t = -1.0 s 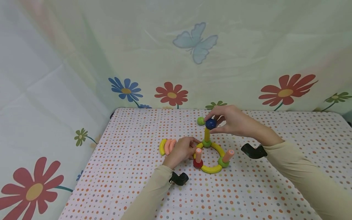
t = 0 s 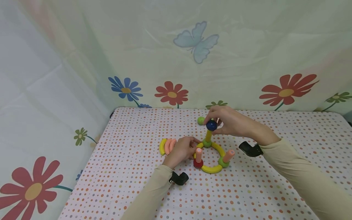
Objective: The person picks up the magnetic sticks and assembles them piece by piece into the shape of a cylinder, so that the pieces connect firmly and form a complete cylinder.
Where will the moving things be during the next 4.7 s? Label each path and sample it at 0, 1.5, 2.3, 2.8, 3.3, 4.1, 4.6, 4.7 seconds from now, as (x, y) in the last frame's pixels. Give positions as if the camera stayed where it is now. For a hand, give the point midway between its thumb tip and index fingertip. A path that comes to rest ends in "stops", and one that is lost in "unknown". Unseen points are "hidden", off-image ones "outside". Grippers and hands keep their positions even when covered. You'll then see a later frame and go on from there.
green magnetic ball: hidden hidden (243, 135) (237, 149) stops
left hand: (207, 146) (207, 146) (206, 146) (206, 146) (206, 146) (206, 132) (212, 121) (210, 122)
right hand: (217, 131) (220, 127) (245, 138) (240, 158) (235, 153) (236, 162) (235, 165) (234, 165)

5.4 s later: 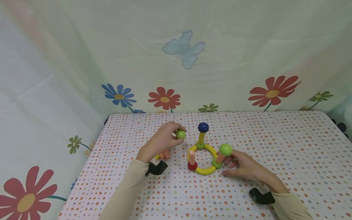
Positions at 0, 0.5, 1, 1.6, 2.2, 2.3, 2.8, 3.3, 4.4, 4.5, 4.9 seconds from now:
green magnetic ball: (181, 135) (191, 150) stops
pink curved magnetic stick: (167, 154) (167, 154) (167, 154) (167, 154) (175, 149) (176, 149) (184, 140) (190, 136) stops
left hand: (192, 137) (203, 154) (204, 155) (179, 144) (183, 150) (184, 150) (194, 137) (203, 134) (200, 132) (200, 132) (191, 148)
right hand: (228, 166) (227, 165) (227, 165) (226, 165) (234, 150) (234, 142) (209, 129) (209, 129) (197, 153) (198, 151) (235, 124)

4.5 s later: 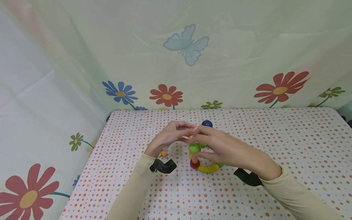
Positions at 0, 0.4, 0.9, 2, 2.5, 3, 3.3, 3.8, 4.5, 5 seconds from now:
dark blue magnetic ball: (207, 124) (207, 124) (207, 124) (225, 147) stops
green magnetic ball: (230, 148) (230, 148) (230, 148) (191, 155) stops
green magnetic ball: (195, 148) (195, 148) (195, 148) (203, 126) stops
pink curved magnetic stick: (193, 134) (194, 132) (194, 132) (219, 131) (215, 132) stops
pink curved magnetic stick: (164, 153) (164, 153) (164, 153) (164, 153) (164, 153) (167, 150) (169, 148) (170, 146) (183, 137) (188, 134)
left hand: (203, 130) (193, 146) (208, 162) (211, 144) (200, 138) (180, 139) (178, 141) (179, 148) (197, 134) (204, 130)
right hand: (201, 150) (240, 122) (215, 143) (228, 160) (243, 143) (212, 126) stops

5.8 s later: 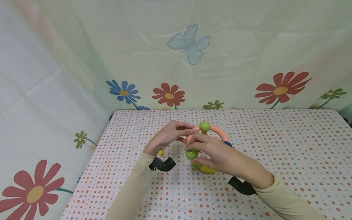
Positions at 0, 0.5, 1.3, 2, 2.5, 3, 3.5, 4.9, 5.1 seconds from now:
dark blue magnetic ball: (228, 144) (228, 144) (228, 144) (228, 144) (227, 148) (219, 150) (194, 147) (189, 145) (189, 145)
green magnetic ball: (191, 153) (193, 151) (194, 150) (194, 150) (194, 149) (193, 131) (199, 121) stops
green magnetic ball: (205, 126) (205, 126) (205, 126) (205, 126) (208, 126) (220, 125) (222, 138) (219, 142) (219, 142)
pink curved magnetic stick: (219, 131) (219, 131) (219, 131) (219, 131) (221, 132) (228, 138) (211, 151) (204, 151) (204, 151)
pink curved magnetic stick: (191, 134) (192, 134) (193, 134) (193, 134) (194, 132) (205, 122) (215, 124) stops
yellow curved magnetic stick: (161, 153) (161, 153) (161, 153) (161, 153) (161, 153) (161, 153) (161, 153) (163, 143) (170, 138)
yellow magnetic ring base with three upright sticks: (206, 163) (206, 163) (206, 163) (207, 156) (207, 156) (209, 152) (206, 153) (202, 156) (202, 156)
left hand: (203, 131) (203, 131) (204, 161) (207, 166) (207, 164) (206, 148) (209, 138) (175, 138) (183, 133)
right hand: (198, 158) (200, 157) (233, 131) (212, 143) (212, 142) unknown

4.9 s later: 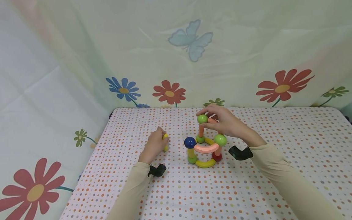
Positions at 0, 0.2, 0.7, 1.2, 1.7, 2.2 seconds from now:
yellow curved magnetic stick: (166, 141) (174, 136) (188, 126) stops
left hand: (175, 136) (184, 131) (202, 123) stops
right hand: (208, 121) (208, 121) (208, 121) (200, 136) (197, 145) (199, 144)

